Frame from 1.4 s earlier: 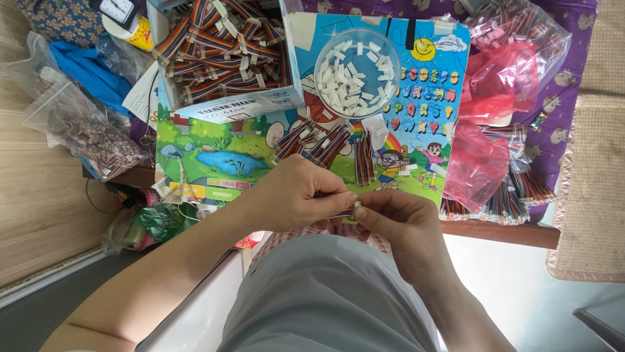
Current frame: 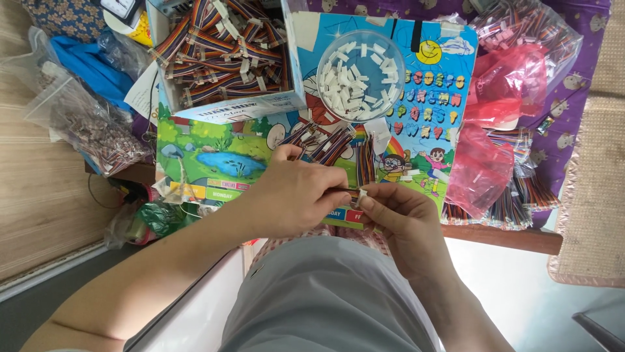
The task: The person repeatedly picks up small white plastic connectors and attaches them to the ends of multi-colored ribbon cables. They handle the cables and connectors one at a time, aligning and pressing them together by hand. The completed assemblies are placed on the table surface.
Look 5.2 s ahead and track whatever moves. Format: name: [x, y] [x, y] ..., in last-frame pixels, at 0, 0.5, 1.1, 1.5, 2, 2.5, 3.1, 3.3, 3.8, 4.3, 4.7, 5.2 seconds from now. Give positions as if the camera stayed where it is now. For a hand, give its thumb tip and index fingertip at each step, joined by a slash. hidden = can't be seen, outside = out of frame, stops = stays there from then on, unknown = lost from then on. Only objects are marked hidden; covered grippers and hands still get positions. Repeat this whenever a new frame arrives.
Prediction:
multi-colored ribbon cable: [346, 195] [307, 122] hidden hidden hidden hidden hidden hidden hidden hidden hidden hidden
multi-colored ribbon cable: hidden hidden hidden [310, 154] [305, 163] [313, 178] [337, 181] [336, 187] [335, 224] [344, 205] [343, 216] [345, 224]
handful of white plastic connectors: hidden hidden hidden [361, 66] [376, 89] hidden hidden hidden hidden [387, 222] stops
left hand: [343, 193]/[339, 202] [310, 118]/[305, 127] [270, 121]/[279, 117] [329, 174]/[315, 157] [300, 160]/[299, 172] [318, 181]/[317, 191] [342, 208]/[353, 199] [346, 192]/[353, 187] [361, 215]/[369, 217] [343, 206]/[354, 209] [345, 230]/[352, 230] [342, 237]/[349, 237]
right hand: [361, 202]/[363, 192] [361, 149]/[357, 142] [313, 96]/[331, 93] [340, 53]/[344, 89] [377, 62]/[367, 57] [319, 186]/[311, 201] [339, 214]/[336, 220] [338, 218]/[335, 221] [368, 195]/[356, 190] [375, 206]/[359, 184] [363, 202]/[353, 190] [357, 207]/[359, 197]

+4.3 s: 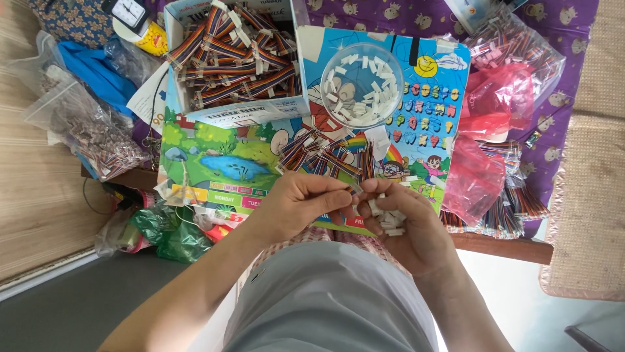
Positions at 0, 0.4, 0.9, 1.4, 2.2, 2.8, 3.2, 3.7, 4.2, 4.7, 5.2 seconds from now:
multi-colored ribbon cable: [350, 198] [349, 210] [350, 217] [355, 220] [321, 210] [320, 215] [344, 208] [349, 200] [345, 200] [252, 60] [243, 53]
handful of white plastic connectors: [390, 218] [384, 217] [388, 214] [396, 219] [397, 213] [399, 214] [393, 212] [391, 211] [390, 213] [394, 184] [379, 182]
left hand: [349, 200]/[359, 203] [351, 223]/[357, 224] [348, 228]/[355, 229] [353, 226]/[357, 230] [347, 213]/[354, 218] [346, 219]/[351, 224] [346, 211]/[352, 219] [347, 202]/[348, 215] [342, 197]/[334, 216] [290, 94]/[291, 100] [325, 180]/[324, 184]
right hand: [377, 203]/[363, 182] [366, 199]/[356, 188] [361, 203]/[363, 194] [367, 222]/[356, 208] [369, 218]/[360, 201] [367, 224]/[363, 210] [362, 216]/[361, 207] [356, 208]/[359, 201] [356, 208]/[360, 200] [370, 171]/[367, 175] [349, 174]/[348, 172]

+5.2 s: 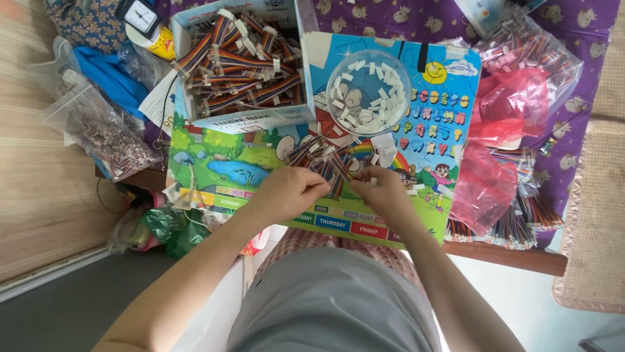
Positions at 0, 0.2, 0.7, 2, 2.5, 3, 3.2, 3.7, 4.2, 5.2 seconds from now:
multi-colored ribbon cable: [340, 171] [345, 183] [358, 181] [362, 202] [360, 216] [359, 242] [352, 227] [347, 225] [316, 235] [316, 232]
handful of white plastic connectors: [382, 193] [376, 193] [394, 213] [414, 204] [404, 218] [398, 227] [410, 218] [410, 222] [408, 229] [403, 227]
left hand: [328, 191]/[327, 194] [353, 190]/[363, 187] [369, 200]/[378, 195] [370, 211]/[373, 218] [358, 228]/[372, 225] [354, 249]/[368, 250] [349, 234]/[357, 238] [350, 236]/[357, 239] stops
right hand: [353, 184]/[353, 181] [352, 197]/[347, 198] [361, 210]/[356, 209] [389, 190]/[376, 189] [377, 210]/[372, 200] [358, 238]/[350, 222] [376, 231]/[370, 216] [375, 232]/[369, 215] [370, 242]/[367, 225] [366, 236]/[363, 223]

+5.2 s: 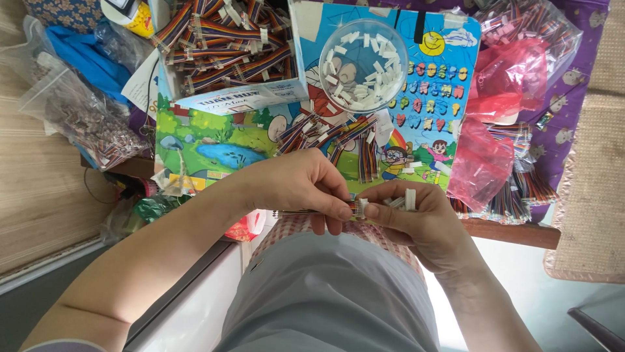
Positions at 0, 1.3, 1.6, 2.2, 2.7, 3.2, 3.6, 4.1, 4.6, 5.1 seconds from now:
multi-colored ribbon cable: [312, 210] [344, 197] [343, 198] [340, 185] [338, 185] [357, 181] [356, 180] [344, 148] [237, 33] [237, 33]
multi-colored ribbon cable: hidden hidden hidden hidden hidden hidden hidden hidden [296, 150] [318, 171]
handful of white plastic connectors: [402, 201] [399, 202] [386, 206] [392, 197] [389, 195] [399, 190] [397, 188] [400, 181] [416, 197] hidden
left hand: [349, 217]/[357, 219] [340, 192]/[340, 213] [343, 195]/[338, 217] [346, 194]/[345, 197] [346, 193]/[351, 194] [356, 183]/[351, 184] [355, 178]/[356, 176] [336, 150]/[350, 151] [303, 163]/[285, 170] [322, 180]/[310, 185]
right hand: [364, 212]/[361, 200] [358, 201]/[362, 192] [354, 206]/[356, 198] [363, 195]/[363, 186] [360, 194]/[360, 187] [373, 184]/[373, 178] [368, 180]/[368, 179] [370, 177]/[372, 168] [412, 166]/[395, 160] [323, 192]/[322, 210]

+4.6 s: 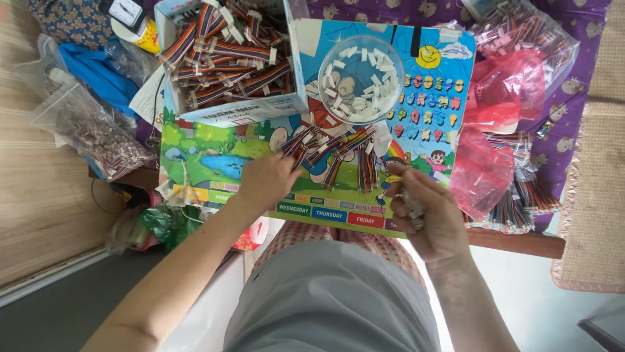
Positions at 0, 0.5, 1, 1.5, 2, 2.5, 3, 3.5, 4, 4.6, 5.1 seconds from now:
multi-colored ribbon cable: [296, 159] [317, 180] [335, 175] [343, 217] [347, 181] [352, 205] [348, 214] [345, 212] [341, 211] [339, 210] [341, 202]
handful of white plastic connectors: [412, 206] hidden hidden hidden [386, 201] [384, 232] [403, 237] [403, 220] [399, 213] [385, 219] [390, 213]
left hand: [302, 172]/[285, 179] [321, 189]/[309, 194] [347, 180]/[353, 175] [363, 202]/[377, 200] [348, 184]/[353, 193] [354, 212]/[362, 216] [346, 223]/[350, 230] [344, 221]/[348, 230] [343, 216]/[350, 221] [338, 212]/[346, 218] [336, 206]/[343, 224]
right hand: [408, 175]/[391, 169] [322, 201]/[321, 218] [339, 206]/[334, 209] [352, 179]/[346, 176] [393, 176]/[363, 162] [371, 208]/[345, 202] [370, 222]/[363, 208] [368, 221]/[363, 205] [360, 217]/[360, 204] [349, 218]/[351, 209] [353, 209]/[356, 199]

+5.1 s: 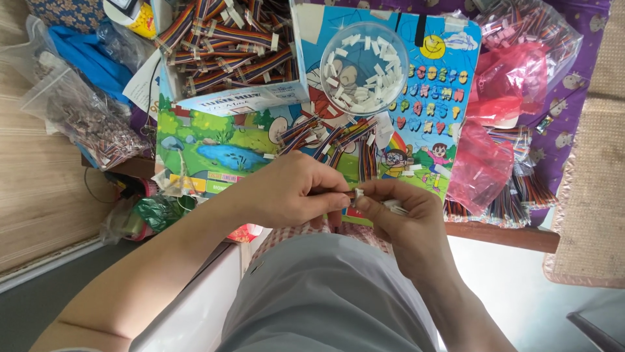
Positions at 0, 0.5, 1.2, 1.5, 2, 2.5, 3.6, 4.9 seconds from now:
multi-colored ribbon cable: [344, 195] [338, 191] [339, 186] [345, 181] [307, 123] [225, 30] stops
multi-colored ribbon cable: hidden hidden hidden hidden hidden [300, 136] [342, 166] [339, 207]
handful of white plastic connectors: [394, 206] [393, 205] [394, 201] [392, 199] [395, 202] [397, 204] [364, 206] hidden
left hand: [340, 198]/[347, 217] [340, 193]/[337, 203] [346, 193]/[332, 204] [345, 182]/[343, 189] [304, 120]/[302, 130] [298, 149]/[288, 149] [343, 168]/[358, 168] [366, 192]/[375, 194]
right hand: [356, 202]/[360, 192] [360, 202]/[362, 192] [359, 197]/[360, 188] [359, 195]/[361, 187] [370, 177]/[365, 171] [392, 168]/[376, 169] [344, 185]/[344, 193] [364, 169]/[354, 164]

